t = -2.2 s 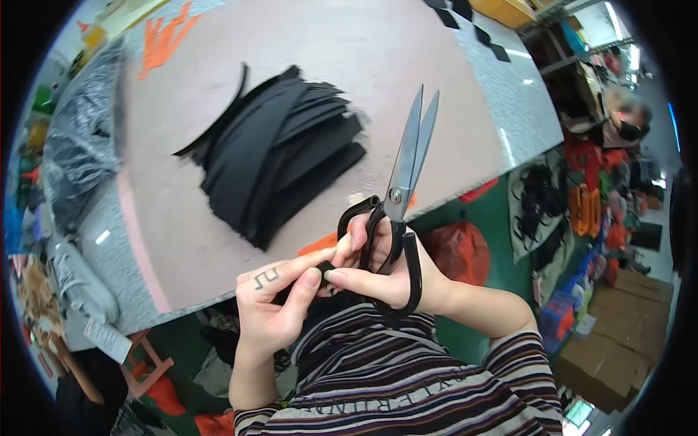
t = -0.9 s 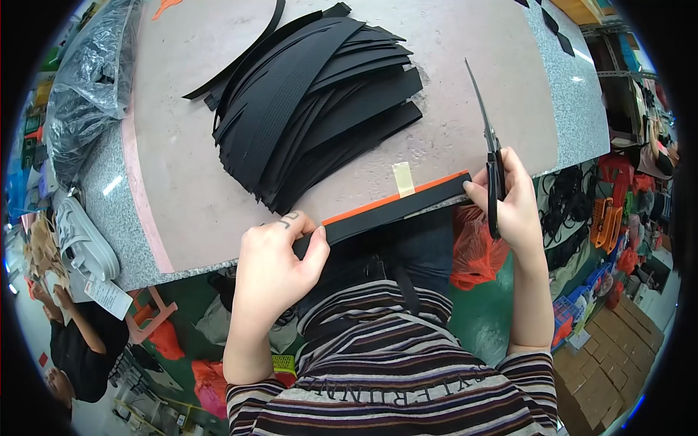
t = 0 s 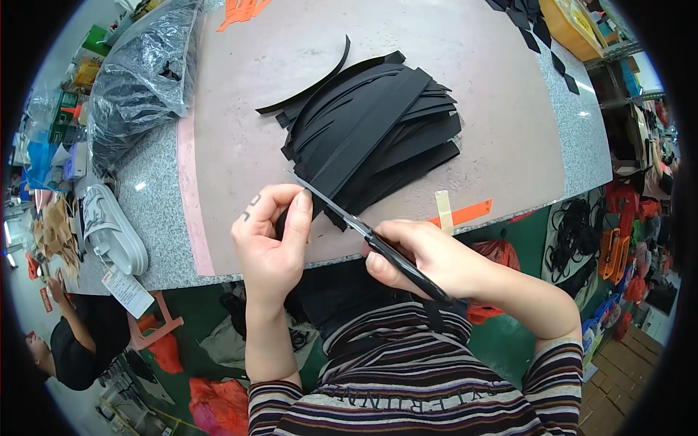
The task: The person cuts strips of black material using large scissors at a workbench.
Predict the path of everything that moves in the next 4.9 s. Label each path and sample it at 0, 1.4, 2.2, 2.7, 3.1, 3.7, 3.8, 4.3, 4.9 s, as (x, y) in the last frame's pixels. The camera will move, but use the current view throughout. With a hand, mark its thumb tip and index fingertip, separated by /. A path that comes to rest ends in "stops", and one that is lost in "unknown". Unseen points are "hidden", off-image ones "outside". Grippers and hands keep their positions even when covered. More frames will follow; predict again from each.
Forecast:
large black-handled scissors: (362, 229) (513, 177) (555, 130) (377, 224) (369, 207) (502, 203) (542, 211) (575, 211) (514, 176)
long black webbing strap: (318, 194) (441, 228) (420, 185) (318, 192) (306, 197) (410, 282) (431, 299) (486, 269) (443, 232)
left hand: (302, 195)/(305, 199) (384, 245)/(373, 247) (338, 224)/(337, 229) (304, 188)/(309, 193) (301, 181)/(311, 192) unknown
right hand: (357, 266)/(391, 268) (496, 210)/(512, 203) (519, 156)/(527, 153) (385, 263)/(394, 261) (379, 249)/(396, 252) (454, 289)/(464, 247) (465, 304)/(487, 241) (512, 267)/(536, 240) (496, 209)/(512, 199)

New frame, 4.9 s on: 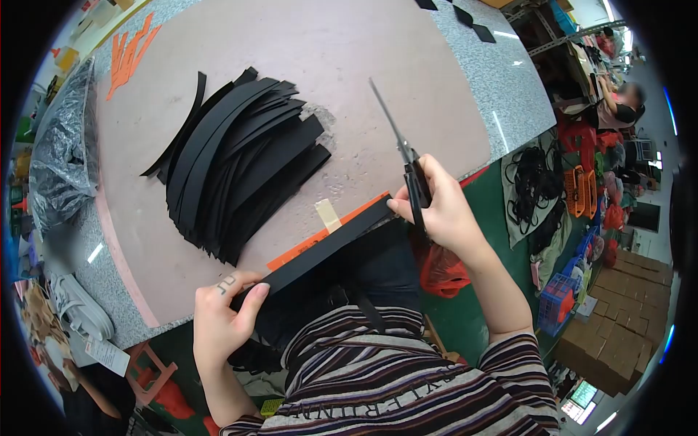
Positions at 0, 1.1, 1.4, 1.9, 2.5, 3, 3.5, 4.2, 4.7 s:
large black-handled scissors: (408, 158) (340, 135) (239, 266) (246, 257) (454, 170) (401, 159) (405, 158) (232, 266) (260, 246)
long black webbing strap: (327, 246) (184, 212) (185, 245) (204, 277) (328, 265) (322, 243) (319, 242) (181, 252) (218, 297)
left hand: (263, 285)/(257, 286) (169, 230)/(176, 233) (173, 244)/(178, 245) (194, 278)/(200, 274) (256, 313)/(251, 305) (264, 280)/(259, 281) (261, 275)/(256, 280) (169, 250)/(173, 252) (206, 293)/(213, 283)
right hand: (393, 201)/(413, 184) (334, 183)/(336, 168) (238, 304)/(286, 296) (249, 304)/(264, 293) (412, 212)/(433, 194) (389, 200)/(405, 183) (390, 198)/(406, 186) (239, 302)/(268, 292) (246, 314)/(255, 295)

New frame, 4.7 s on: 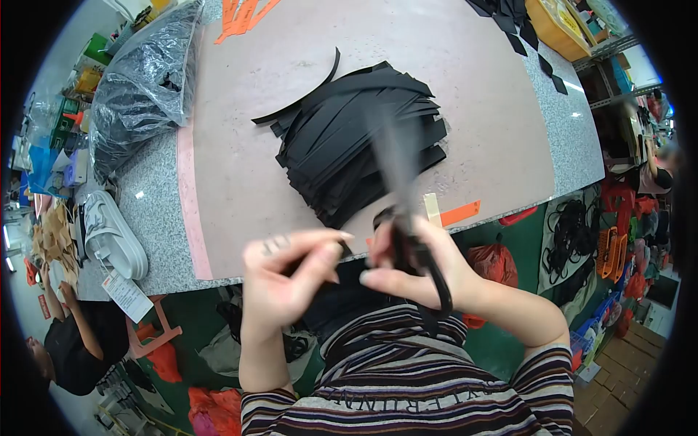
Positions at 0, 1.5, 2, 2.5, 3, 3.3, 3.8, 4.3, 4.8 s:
large black-handled scissors: (404, 209) (496, 179) (422, 234) (351, 221) (479, 201) (538, 193) (494, 177) (496, 178) (471, 201)
long black webbing strap: (342, 250) (424, 231) (309, 176) (302, 195) (400, 264) (432, 251) (428, 231) (423, 231) (312, 163)
left hand: (330, 243)/(340, 235) (363, 246)/(353, 250) (283, 190)/(287, 190) (290, 188)/(295, 191) (395, 265)/(405, 252) (360, 291)/(349, 274) (363, 255)/(354, 256) (364, 247)/(355, 250) (285, 175)/(288, 181)
right hand: (366, 273)/(382, 255) (481, 208)/(493, 202) (426, 266)/(438, 262) (354, 256)/(373, 260) (417, 264)/(436, 237) (501, 221)/(516, 211) (483, 206)/(497, 197) (480, 209)/(495, 201) (451, 228)/(455, 206)

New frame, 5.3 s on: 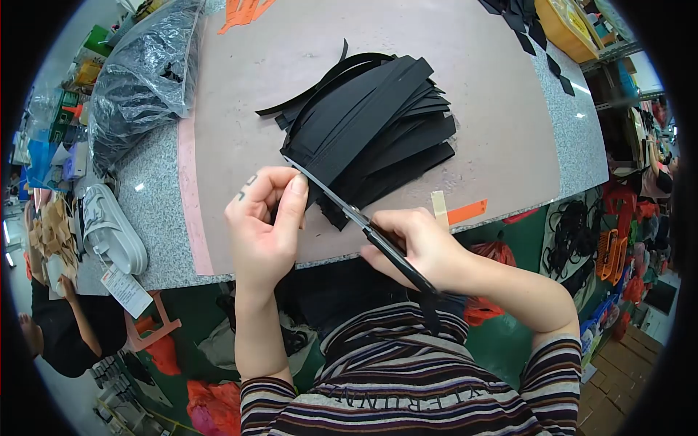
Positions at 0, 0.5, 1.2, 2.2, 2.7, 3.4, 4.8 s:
large black-handled scissors: (359, 218) (400, 219) (550, 219) (507, 173) (512, 170) (357, 215) (505, 183)
long black webbing strap: (313, 191) (148, 291) (468, 275) (431, 230) (431, 226) (311, 185) (437, 227)
right hand: (365, 248)/(381, 253) (386, 281)/(406, 268) (493, 272)/(515, 247) (489, 209)/(503, 201) (491, 206)/(502, 197) (360, 255)/(386, 254) (491, 211)/(506, 200)

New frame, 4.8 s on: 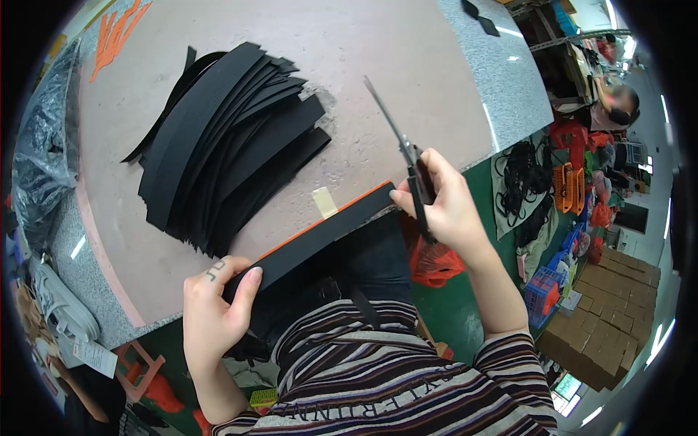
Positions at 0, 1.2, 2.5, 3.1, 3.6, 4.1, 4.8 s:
large black-handled scissors: (409, 156) (279, 271) (417, 203) (420, 152) (405, 144) (407, 146) (255, 267)
long black webbing strap: (323, 234) (157, 224) (334, 293) (322, 241) (322, 239) (321, 236) (161, 213)
left hand: (257, 272)/(251, 270) (138, 239)/(148, 239) (326, 292)/(335, 266) (244, 286)/(238, 282) (256, 281)/(250, 276) (255, 269)/(249, 274) (147, 240)/(151, 240)
right hand: (395, 194)/(414, 176) (286, 317)/(321, 300) (343, 298)/(365, 257) (397, 195)/(419, 181) (391, 192)/(409, 177) (390, 192)/(407, 180) (256, 316)/(296, 295)

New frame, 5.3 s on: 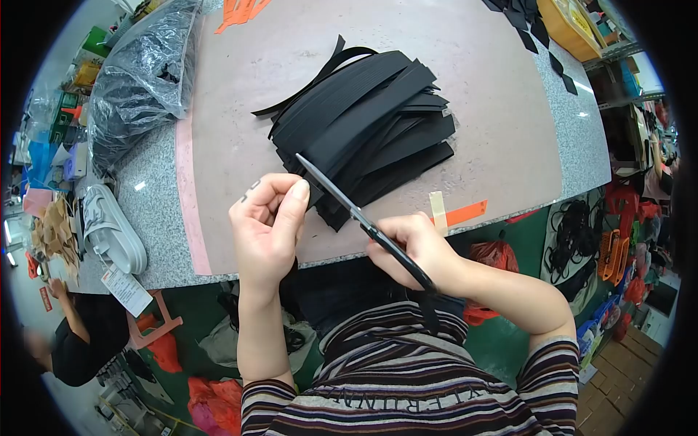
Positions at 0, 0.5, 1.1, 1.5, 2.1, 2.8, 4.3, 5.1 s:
large black-handled scissors: (363, 220) (507, 208) (507, 180) (504, 178) (540, 133) (360, 219) (506, 173) (477, 202)
long black webbing strap: (314, 193) (425, 264) (434, 232) (430, 230) (424, 188) (311, 192) (432, 231) (320, 163)
left hand: (301, 189)/(306, 194) (417, 265)/(425, 249) (371, 256)/(363, 253) (366, 250)/(358, 251) (339, 224)/(338, 226) (297, 184)/(302, 187) (369, 250)/(364, 250) (296, 178)/(298, 184)
right hand: (369, 251)/(382, 258) (443, 267)/(465, 241) (490, 211)/(505, 203) (488, 211)/(502, 203) (511, 158)/(520, 153) (363, 253)/(380, 254) (487, 211)/(501, 199) (459, 236)/(466, 205)

